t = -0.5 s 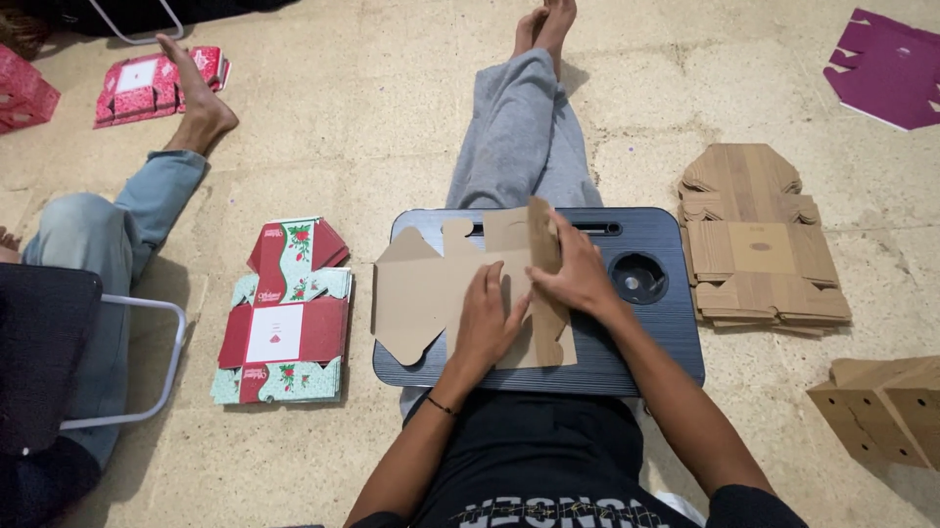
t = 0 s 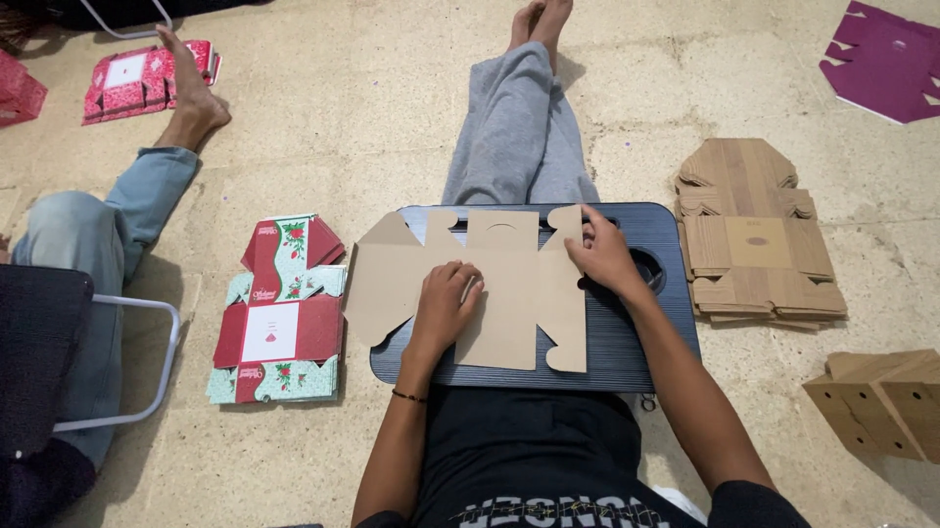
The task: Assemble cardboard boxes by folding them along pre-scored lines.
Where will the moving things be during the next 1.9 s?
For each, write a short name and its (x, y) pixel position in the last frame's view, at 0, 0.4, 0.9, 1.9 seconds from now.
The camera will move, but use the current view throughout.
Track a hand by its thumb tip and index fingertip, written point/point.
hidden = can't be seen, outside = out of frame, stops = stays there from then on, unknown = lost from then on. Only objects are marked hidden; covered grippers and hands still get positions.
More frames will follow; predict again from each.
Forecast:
left hand: (483, 281)/(480, 274) (543, 227)/(540, 218) (551, 236)/(555, 231) (538, 236)/(536, 239)
right hand: (562, 242)/(574, 205) (575, 237)/(557, 232) (571, 226)/(567, 235) (559, 226)/(567, 239)

